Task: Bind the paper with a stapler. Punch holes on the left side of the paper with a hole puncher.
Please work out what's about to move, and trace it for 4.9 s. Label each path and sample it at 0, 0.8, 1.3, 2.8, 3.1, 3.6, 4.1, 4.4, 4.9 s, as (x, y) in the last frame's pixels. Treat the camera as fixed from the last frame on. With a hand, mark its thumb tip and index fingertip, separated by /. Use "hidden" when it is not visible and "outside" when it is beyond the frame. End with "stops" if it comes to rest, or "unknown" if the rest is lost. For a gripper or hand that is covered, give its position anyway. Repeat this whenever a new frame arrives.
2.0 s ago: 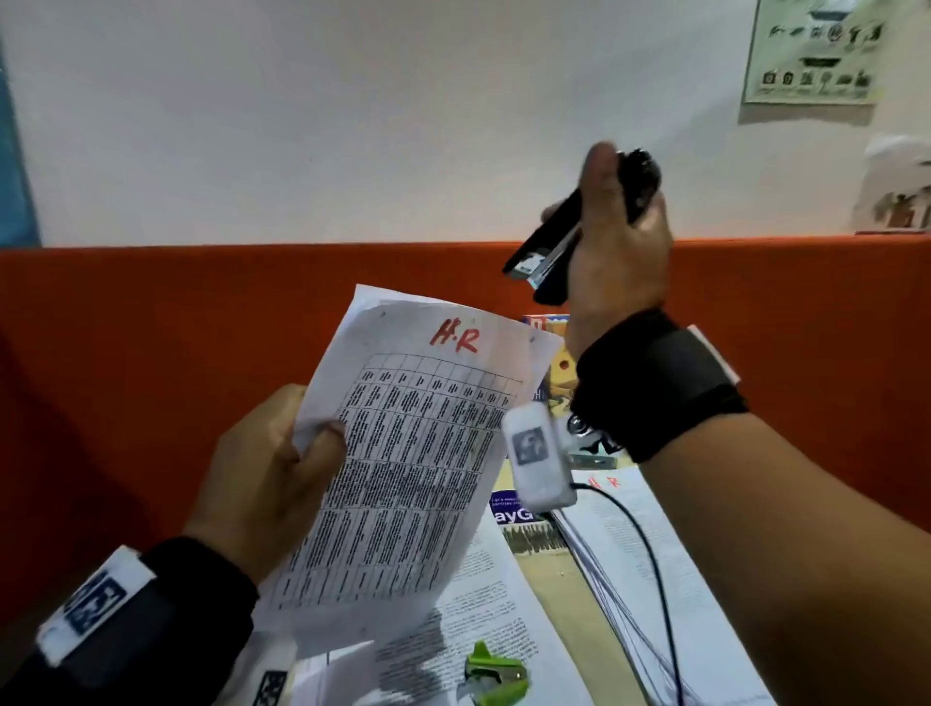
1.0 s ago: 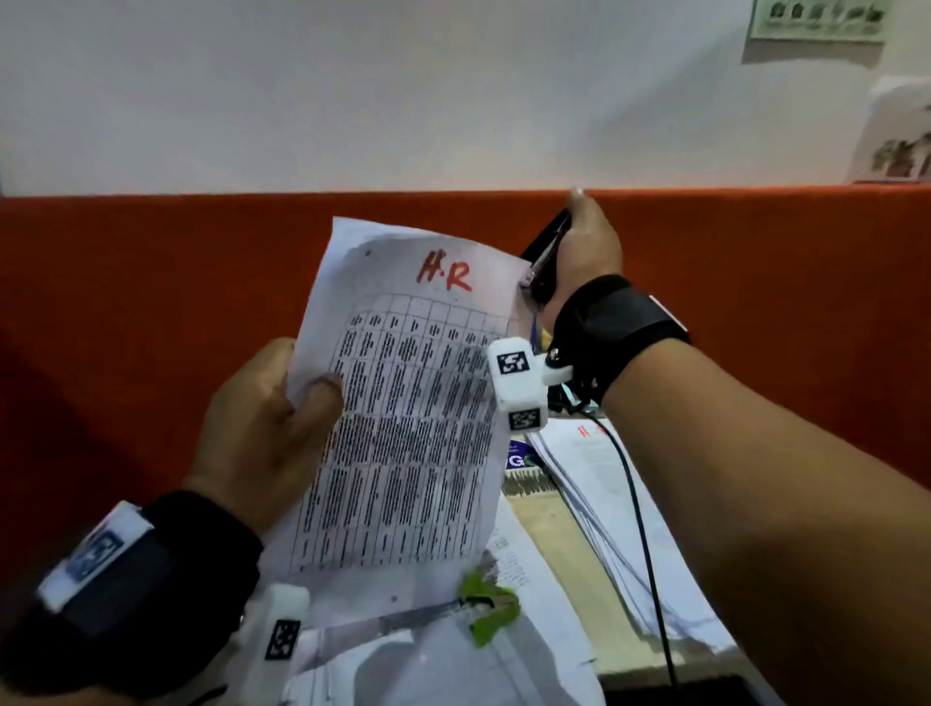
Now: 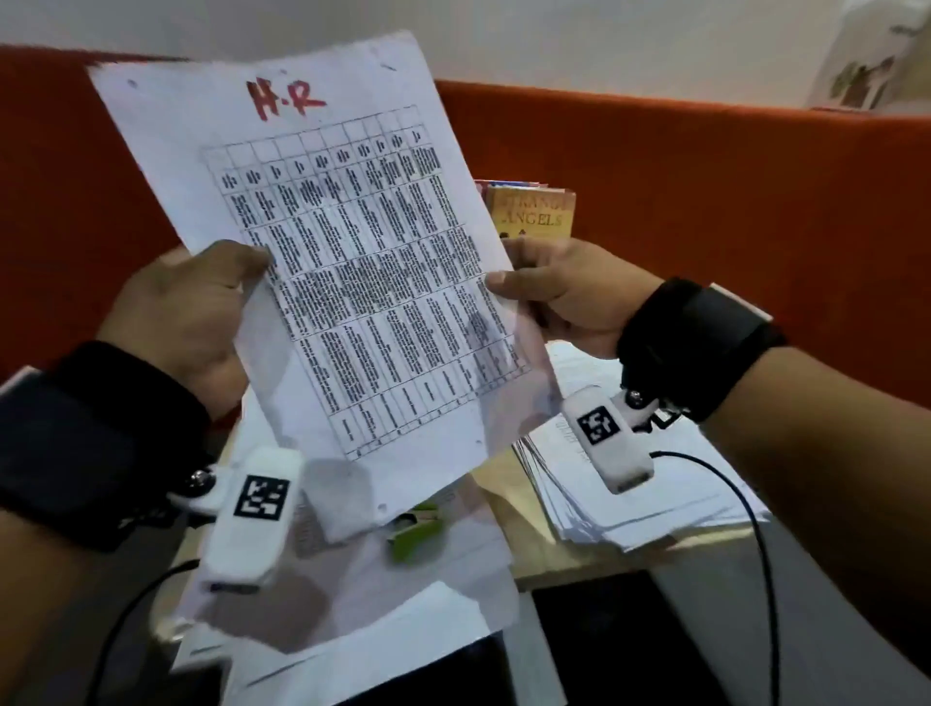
H.R. papers with printed table: (349, 284) (506, 430) stops
green staple remover: (415, 531) (415, 531) (413, 474) (521, 325) (497, 325) (349, 450) (297, 485) (283, 479) (286, 482)
H.R. papers with printed paragraphs: (371, 582) (373, 514) (352, 510) (357, 417) (353, 416) (374, 486) (306, 428) (281, 418) (296, 416)
left hand: (261, 272)/(284, 301) (298, 480)/(238, 498) (272, 499)/(219, 505) (272, 385)/(294, 372) (246, 409)/(281, 395) (287, 465)/(303, 432) (275, 459)/(294, 431) (273, 448)/(284, 436) (279, 459)/(295, 444)
right hand: (491, 278)/(477, 273) (558, 397)/(554, 343) (405, 489)/(409, 477) (468, 351)/(486, 346) (461, 333)/(470, 324) (351, 486)/(337, 440) (272, 510)/(311, 476) (265, 497)/(308, 476) (272, 492)/(307, 476)

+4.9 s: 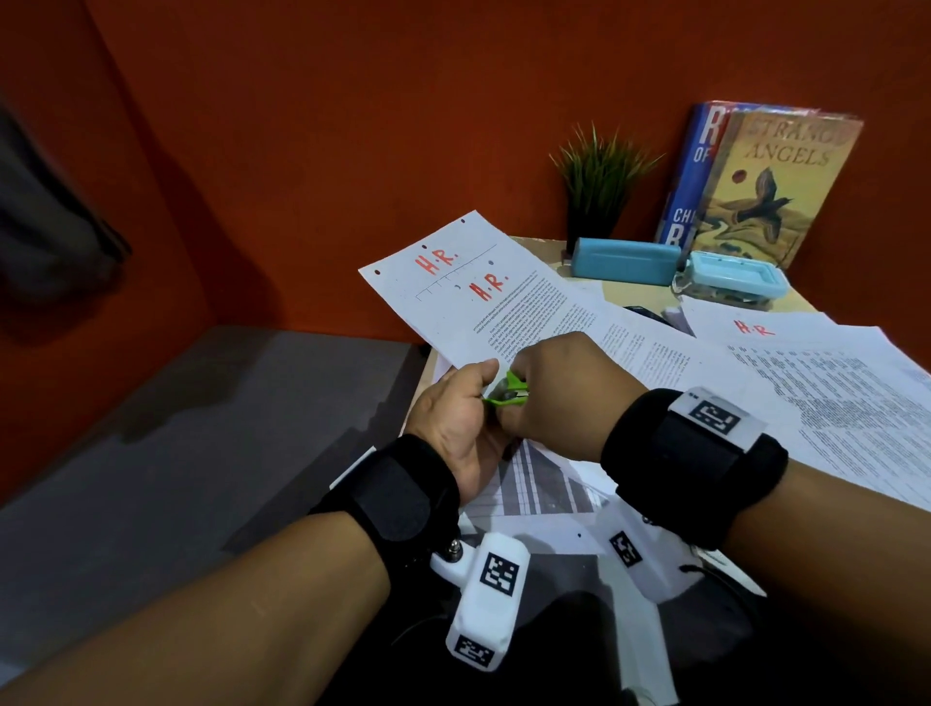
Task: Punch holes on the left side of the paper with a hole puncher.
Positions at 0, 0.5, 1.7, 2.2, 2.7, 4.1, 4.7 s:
green staple remover: (509, 390) (503, 395) (499, 374) (499, 391) (516, 379) (526, 385) (533, 350)
H.R. papers with printed paragraphs: (560, 323) (538, 325) (507, 311) (529, 314) (518, 316) (523, 324) (491, 335)
left hand: (496, 369)/(515, 357) (488, 384)/(498, 377) (485, 371)/(513, 362) (488, 369)/(509, 368) (487, 358)/(526, 366) (507, 377)/(530, 378) (501, 375)/(521, 369)
right hand: (495, 397)/(529, 390) (508, 402)/(526, 404) (500, 407)/(474, 363) (503, 409)/(473, 379) (512, 412)/(496, 369) (521, 415)/(497, 366) (515, 375)/(515, 329)

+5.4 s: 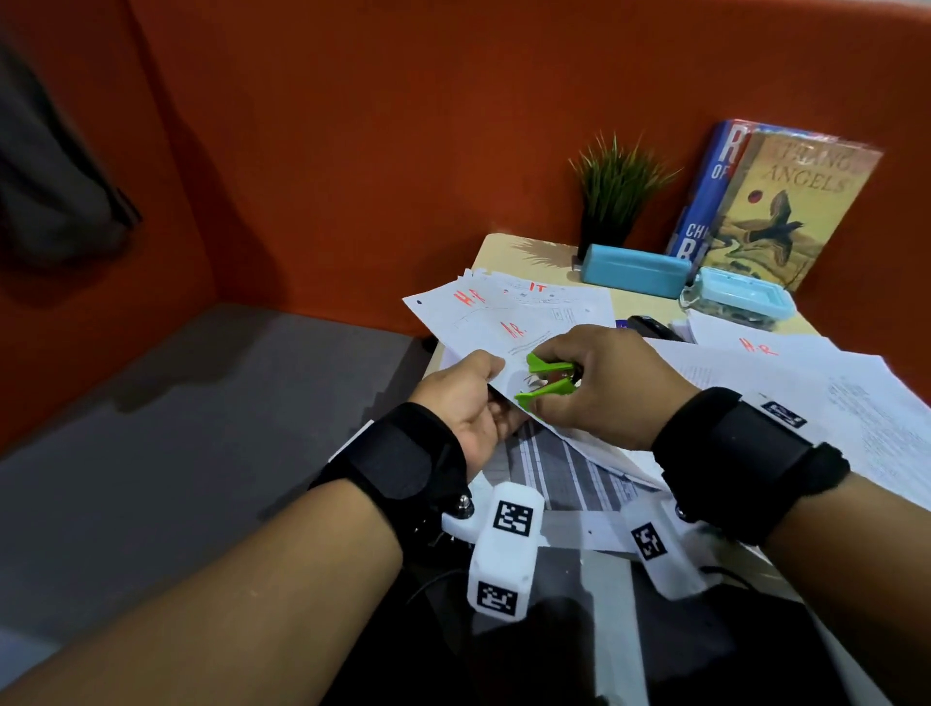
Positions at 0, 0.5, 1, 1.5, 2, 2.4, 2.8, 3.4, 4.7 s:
green staple remover: (548, 378) (539, 388) (527, 388) (543, 357) (556, 328) (517, 355) (528, 330) (589, 361) (592, 404)
H.R. papers with printed paragraphs: (538, 338) (603, 338) (574, 321) (566, 377) (563, 365) (489, 319) (477, 322) (594, 390) (633, 358)
left hand: (505, 369)/(518, 359) (501, 366)/(520, 357) (512, 372)/(516, 368) (508, 379)/(521, 367) (515, 376)/(529, 363) (516, 369)/(542, 348) (502, 366)/(525, 354) (529, 377)/(546, 374) (547, 390)/(568, 392)
right hand: (525, 401)/(537, 379) (515, 414)/(559, 401) (512, 399)/(551, 396) (541, 363)/(545, 368) (550, 329)/(553, 332) (491, 365)/(507, 338) (502, 364)/(503, 311) (577, 377)/(583, 370) (568, 425)/(575, 386)

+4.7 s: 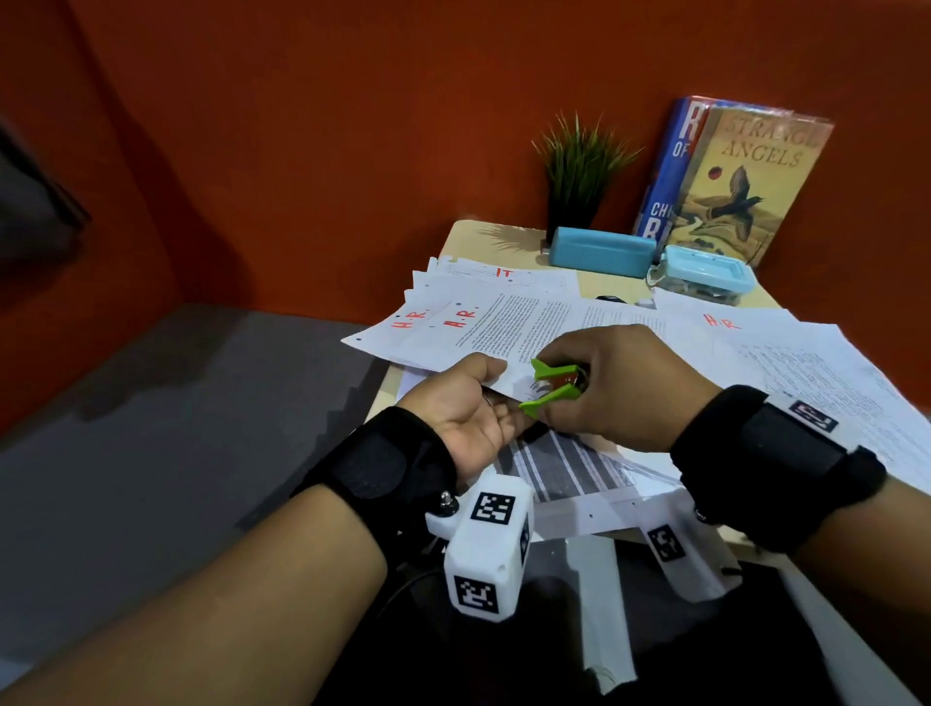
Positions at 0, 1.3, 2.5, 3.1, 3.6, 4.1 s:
green staple remover: (554, 384) (553, 367) (541, 365) (553, 343) (577, 366) (605, 406)
H.R. papers with printed paragraphs: (582, 335) (552, 346) (576, 339) stops
left hand: (512, 373)/(534, 374) (507, 387)/(532, 376) (503, 335)/(527, 355) (530, 347)/(542, 346) (488, 353)/(510, 335) (483, 334)/(545, 327)
right hand: (530, 407)/(538, 368) (545, 377)/(555, 372) (531, 403)/(519, 342) (540, 375)/(536, 312) (562, 375)/(581, 343) (643, 310)/(625, 313)

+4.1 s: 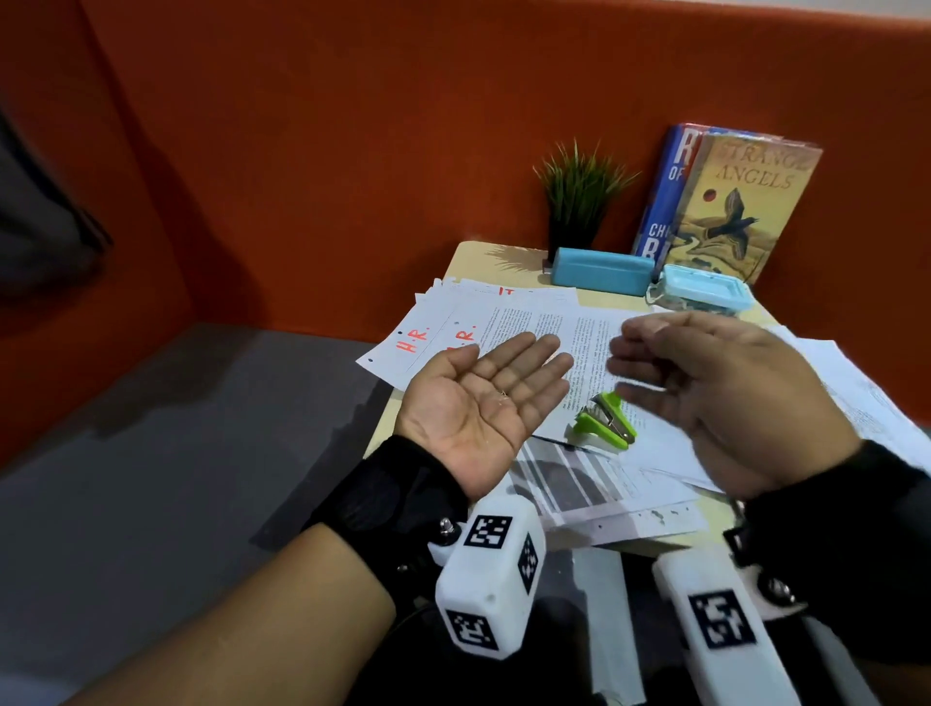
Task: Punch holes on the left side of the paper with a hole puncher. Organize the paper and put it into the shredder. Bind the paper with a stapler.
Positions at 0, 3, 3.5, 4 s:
green staple remover: (605, 421) (605, 421) (585, 410) (820, 438)
H.R. papers with printed paragraphs: (589, 364) hidden (603, 358) (618, 377)

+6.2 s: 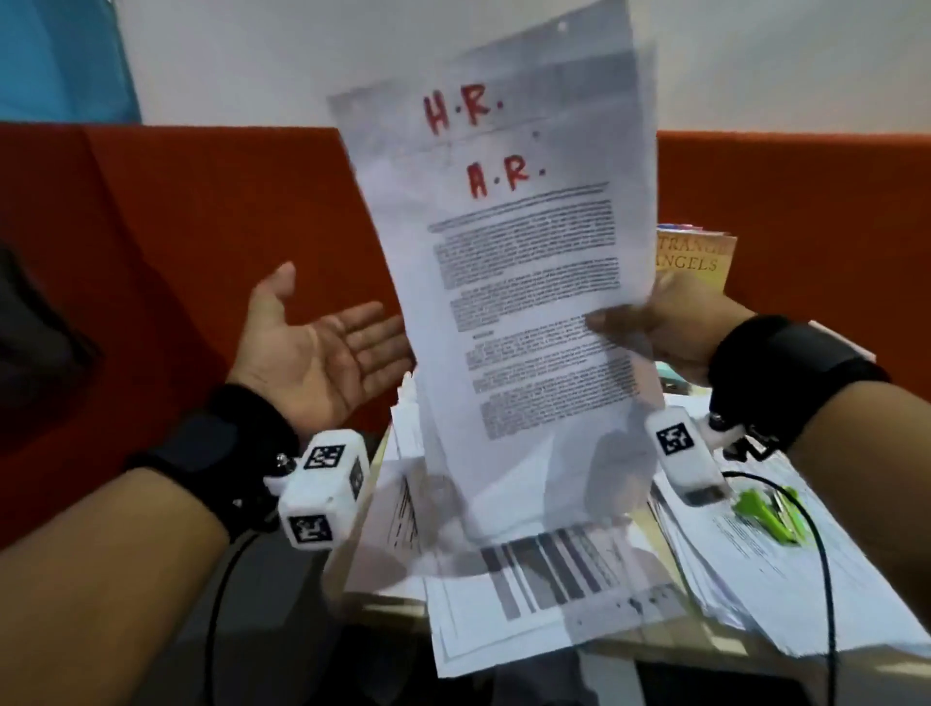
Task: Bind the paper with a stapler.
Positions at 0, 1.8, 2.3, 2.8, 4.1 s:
black stapler: hidden (584, 428) (576, 402) (723, 2) (668, 191)
H.R. papers with printed paragraphs: (524, 298) hidden (428, 367) (461, 356) (471, 370)
right hand: (588, 327)/(579, 303) (616, 333)/(617, 339) (567, 378)/(585, 393) outside (690, 123)/(678, 159)

